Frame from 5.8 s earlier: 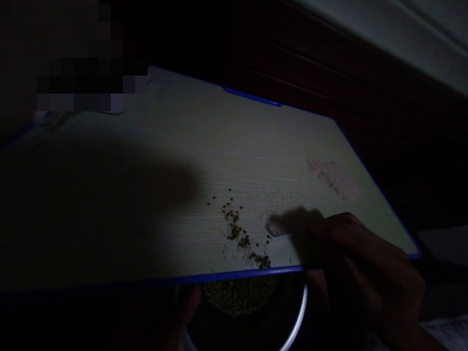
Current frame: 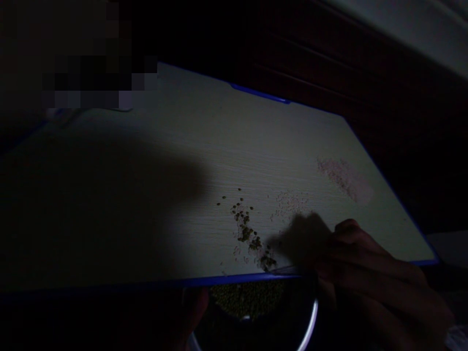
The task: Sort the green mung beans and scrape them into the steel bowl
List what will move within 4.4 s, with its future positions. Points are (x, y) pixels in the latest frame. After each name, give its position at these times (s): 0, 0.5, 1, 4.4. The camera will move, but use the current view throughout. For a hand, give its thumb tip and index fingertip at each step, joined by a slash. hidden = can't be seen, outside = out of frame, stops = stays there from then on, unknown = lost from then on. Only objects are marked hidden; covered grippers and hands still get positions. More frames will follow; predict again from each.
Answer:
small thin metal scraping tool: (284, 269) (293, 256) (282, 266) (294, 238)
left hand: (195, 289)/(163, 259) (196, 288)/(146, 262) (196, 291)/(213, 281) (206, 276)/(235, 241)
right hand: (344, 284)/(317, 280) (349, 274)/(337, 258) (336, 279)/(314, 274) (348, 257)/(338, 241)

